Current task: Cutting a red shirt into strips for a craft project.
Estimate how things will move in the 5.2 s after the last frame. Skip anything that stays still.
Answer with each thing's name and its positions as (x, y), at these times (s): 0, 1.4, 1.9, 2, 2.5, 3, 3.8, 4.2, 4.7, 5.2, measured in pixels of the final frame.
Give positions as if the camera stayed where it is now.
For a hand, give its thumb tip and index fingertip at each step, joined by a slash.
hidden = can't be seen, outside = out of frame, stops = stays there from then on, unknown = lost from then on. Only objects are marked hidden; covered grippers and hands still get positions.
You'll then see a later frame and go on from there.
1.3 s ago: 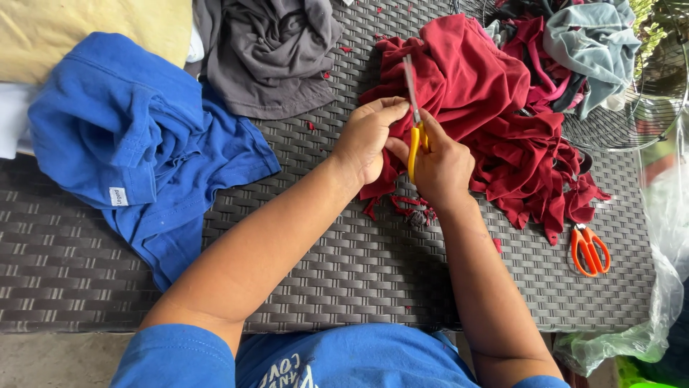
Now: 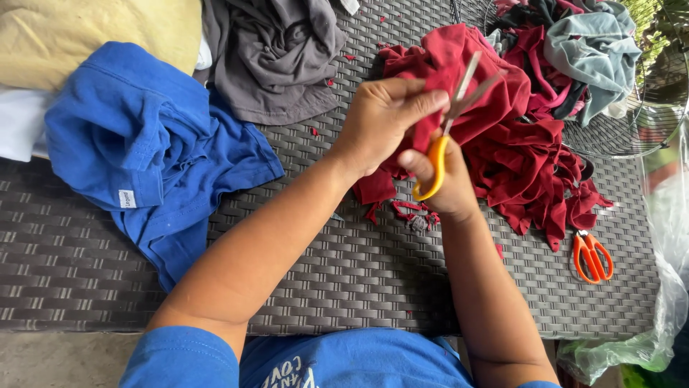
yellow-handled scissors: (446, 129) (493, 127) (476, 131) (469, 130) (509, 124) (497, 117) (513, 114) (511, 128) (499, 127) (499, 126)
long red fabric strip: (428, 119) (346, 126) (428, 128) (414, 118) (399, 122) (354, 123) (341, 121) stops
left hand: (446, 95)/(443, 90) (413, 139)/(457, 82) (405, 112)/(419, 102) (386, 94)/(396, 85) (334, 92)/(334, 96) (440, 165)/(442, 152) (432, 153)/(433, 150) (433, 155)/(431, 154) (425, 158)/(442, 134) (438, 153)/(439, 148)
right hand: (404, 161)/(414, 129) (453, 151)/(469, 116) (454, 160)/(460, 117) (453, 161)/(455, 123) (469, 146)/(486, 115) (443, 149)/(472, 106) (485, 134)/(488, 103) (456, 153)/(487, 136) (444, 147)/(476, 137) (449, 142)/(475, 138)

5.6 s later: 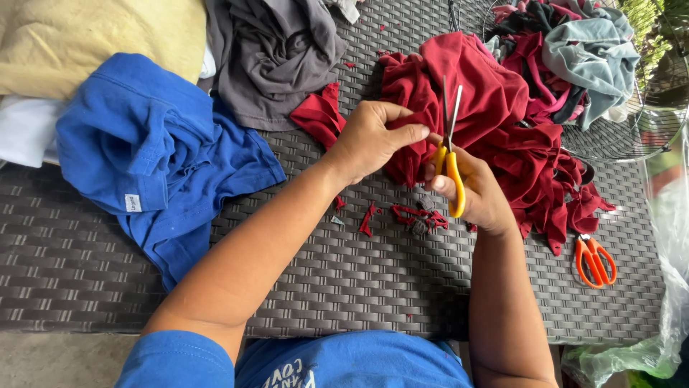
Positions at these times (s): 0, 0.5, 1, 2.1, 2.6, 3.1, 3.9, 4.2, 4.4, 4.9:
yellow-handled scissors: (447, 149) (438, 161) (441, 163) (446, 166) (443, 163) (454, 170) (463, 174) stops
left hand: (432, 129)/(428, 125) (425, 123)/(421, 121) (427, 129)/(424, 129) (422, 136)/(423, 135) (428, 133)/(424, 132) (428, 135)/(426, 134) (429, 146)/(431, 141) (429, 152)/(429, 155) stops
right hand: (431, 185)/(428, 168) (417, 198)/(425, 144) (428, 198)/(421, 176) (432, 200)/(430, 158) (427, 202)/(423, 152) (441, 204)/(440, 165) (453, 206)/(451, 165) (462, 209)/(461, 166) (465, 207)/(466, 167) (460, 209)/(461, 161)

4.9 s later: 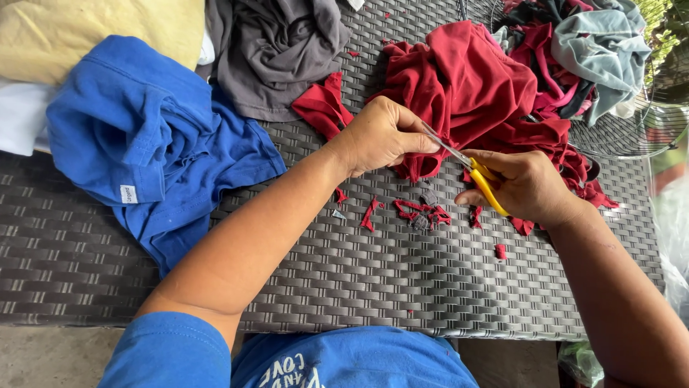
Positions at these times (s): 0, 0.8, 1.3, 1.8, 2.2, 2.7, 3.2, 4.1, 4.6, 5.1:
yellow-handled scissors: (472, 166) (473, 161) (489, 104) (489, 104) (438, 136) (434, 135) (429, 136) (427, 143) (427, 143) (429, 137)
left hand: (434, 147)/(436, 149) (432, 148)/(431, 139) (432, 127)/(430, 120) (432, 130)/(431, 127) (424, 101)/(421, 102) (418, 101)/(419, 100) (414, 97)/(416, 92) (411, 110)/(415, 107) (411, 110)/(415, 108) (421, 104)/(421, 107)
right hand: (463, 204)/(466, 156) (459, 198)/(461, 153) (440, 129)/(454, 100) (441, 134)/(459, 94) (410, 154)/(440, 119) (411, 152)/(439, 117) (407, 158)/(436, 122) (398, 166)/(425, 121) (398, 168)/(429, 118) (395, 161)/(433, 111)

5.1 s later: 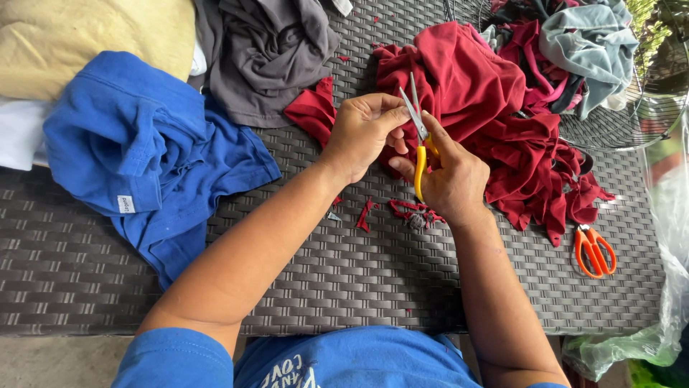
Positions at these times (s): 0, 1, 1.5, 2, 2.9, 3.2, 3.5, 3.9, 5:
yellow-handled scissors: (421, 138) (414, 134) (415, 133) (468, 127) (479, 127) (496, 129) (478, 135) (619, 173) (613, 162)
long red fabric strip: (315, 113) (318, 115) (318, 115) (322, 120) (330, 123) (332, 123) (329, 120) (485, 133) (557, 166)
left hand: (412, 106)/(412, 109) (404, 117)/(406, 113) (402, 114)/(403, 110) (422, 134)/(421, 116) (426, 141)/(433, 138) (426, 144)/(431, 145) (424, 125)/(421, 125) (384, 133)/(387, 125) (407, 129)/(392, 132)
right hand: (389, 163)/(424, 113) (393, 153)/(422, 113) (386, 153)/(420, 118) (430, 140)/(439, 114) (428, 139)/(454, 110) (455, 130)/(471, 108) (422, 147)/(441, 119) (578, 140)/(608, 144) (579, 146)/(623, 136)

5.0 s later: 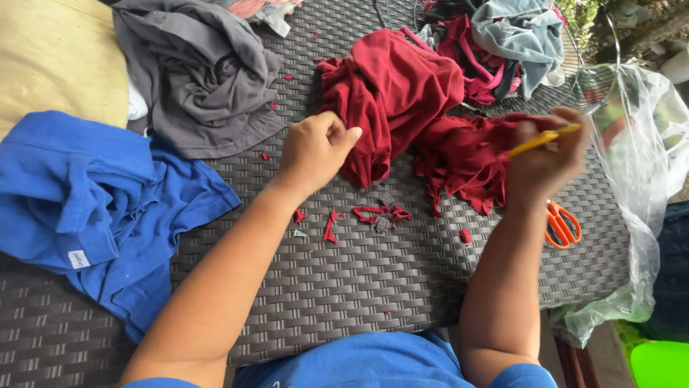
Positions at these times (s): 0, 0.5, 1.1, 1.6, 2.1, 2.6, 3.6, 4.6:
yellow-handled scissors: (554, 134) (431, 118) (373, 49) outside (354, 55) (377, 61) (457, 30) (474, 55)
red shirt: (390, 95) (381, 94) (363, 110) (359, 26) (354, 83) (360, 104) (368, 103) (370, 103)
left hand: (355, 134)/(342, 140) (351, 137)/(342, 141) (281, 98)/(284, 90) (242, 67)/(265, 70) (330, 142)/(332, 136) (358, 148)/(373, 152) (343, 138)/(359, 137) (332, 125)/(347, 124)
right hand: (523, 123)/(558, 108) (393, 124)/(425, 99) (377, 61)/(382, 46) outside (338, 82)/(359, 47) (354, 70)/(362, 44) (423, 23)/(437, 9) (447, 74)/(464, 55)

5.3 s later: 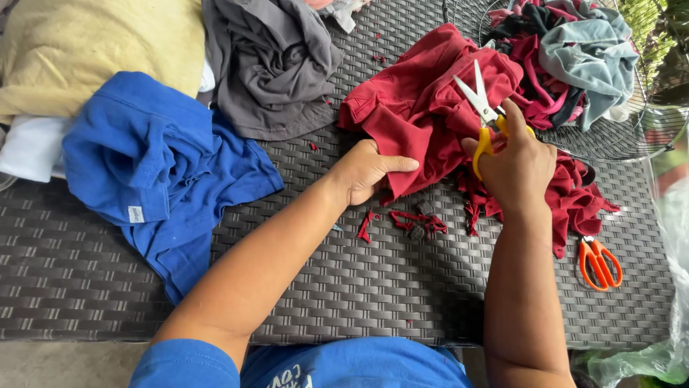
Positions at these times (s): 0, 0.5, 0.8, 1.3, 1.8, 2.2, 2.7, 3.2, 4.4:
yellow-handled scissors: (491, 121) (445, 176) (426, 198) (422, 185) (421, 180) (420, 180) (417, 182) stops
red shirt: (428, 108) (432, 100) stops
left hand: (417, 164)/(411, 151) (405, 155)/(401, 128) (381, 115)/(374, 87) (396, 121)/(381, 85) (400, 133)/(375, 77) (394, 132)/(366, 73) (408, 142)/(372, 76) (404, 143)/(372, 80) (404, 144)/(366, 82)
right hand: (466, 147)/(504, 104) (425, 211)/(433, 178) (417, 224)/(424, 220) (412, 208)/(416, 212) (406, 198)/(410, 205) (405, 193)/(411, 204) (402, 197)/(409, 208) (401, 192)/(410, 204) (397, 198)/(407, 208)

